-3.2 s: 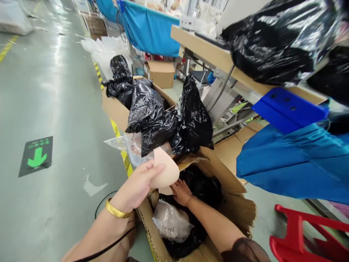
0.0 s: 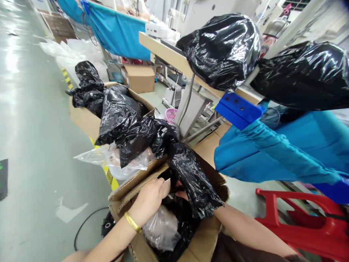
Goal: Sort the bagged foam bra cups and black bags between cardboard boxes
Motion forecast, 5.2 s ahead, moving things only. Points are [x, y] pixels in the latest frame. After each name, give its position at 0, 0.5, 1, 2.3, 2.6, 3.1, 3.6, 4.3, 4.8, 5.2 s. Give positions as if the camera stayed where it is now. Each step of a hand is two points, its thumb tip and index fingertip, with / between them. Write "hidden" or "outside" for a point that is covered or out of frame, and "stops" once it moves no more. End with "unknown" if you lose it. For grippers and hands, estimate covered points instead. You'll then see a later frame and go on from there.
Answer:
small black plastic bag: [194, 178] [194, 178] [194, 178] [165, 98] [144, 90] [145, 88] [138, 95] stops
stuffed black plastic bag: [183, 222] [183, 222] [183, 222] [183, 222] [183, 222] [183, 222] [183, 222] [171, 202] [170, 203] [178, 199]
beige foam bra cups: [165, 187] [174, 186] [182, 203] [166, 187] [163, 184] [159, 189] [153, 193] [156, 187] [158, 188] [164, 198]
left hand: [163, 183]/[164, 191] [173, 192]/[173, 198] [176, 209]/[177, 217] [166, 191]/[164, 196] [164, 189]/[162, 193] [168, 180]/[166, 183] [162, 181]/[161, 184] [167, 177]/[168, 181] [166, 175]/[168, 181] [169, 189]/[175, 188]

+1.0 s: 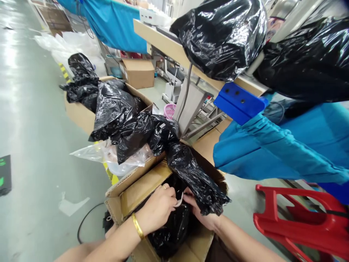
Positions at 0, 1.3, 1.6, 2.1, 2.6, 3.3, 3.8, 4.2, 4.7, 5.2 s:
small black plastic bag: [195, 177] [160, 92] [140, 84] [141, 82] [134, 90] [137, 89] stops
stuffed black plastic bag: [172, 227] [172, 227] [172, 227] [172, 227] [172, 227] [167, 199] [166, 200] [174, 196] [176, 184] [173, 193]
beige foam bra cups: [179, 200] [162, 184] [159, 181] [156, 186] [149, 190] [152, 185] [154, 185] [160, 196] [160, 189] [149, 188]
left hand: [173, 206]/[174, 214] [163, 188]/[160, 193] [160, 186]/[159, 190] [164, 177]/[163, 180] [157, 179]/[157, 182] [163, 175]/[164, 178] [162, 172]/[165, 179] [164, 187]/[171, 186] [164, 187]/[171, 183] [144, 170]/[157, 169]

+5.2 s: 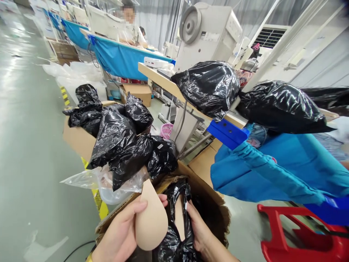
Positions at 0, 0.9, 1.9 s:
stuffed black plastic bag: [176, 222] [181, 231] [174, 231]
beige foam bra cups: [151, 218] [176, 213] [175, 212]
left hand: [147, 197]/[159, 194] [172, 211]/[168, 189] [174, 208]/[170, 193]
right hand: [185, 199]/[179, 189] [191, 200]/[194, 184] [186, 210]/[176, 208]

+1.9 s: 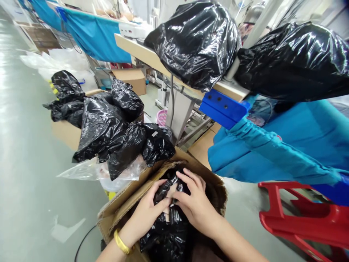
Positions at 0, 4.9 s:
left hand: [169, 195]/[166, 180] [133, 178]/[141, 175]

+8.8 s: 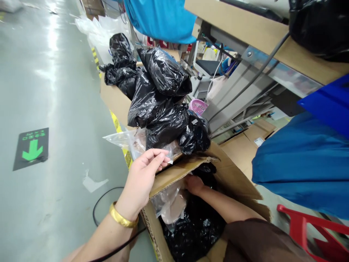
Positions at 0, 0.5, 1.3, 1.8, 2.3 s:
clear bag of foam bra cups: [171, 202] [183, 186] [196, 185] [196, 185] hidden
tied bundle of white and beige pieces: hidden [168, 197] [168, 191] [191, 207] [216, 199]
left hand: [167, 153]/[168, 153] [167, 152]/[169, 153] [170, 153]/[171, 153] [173, 153]/[174, 155] [201, 170]/[196, 173]
right hand: [183, 184]/[183, 180] [183, 191]/[179, 189] [159, 210]/[154, 189] [189, 202]/[178, 191] [221, 198]/[208, 173]

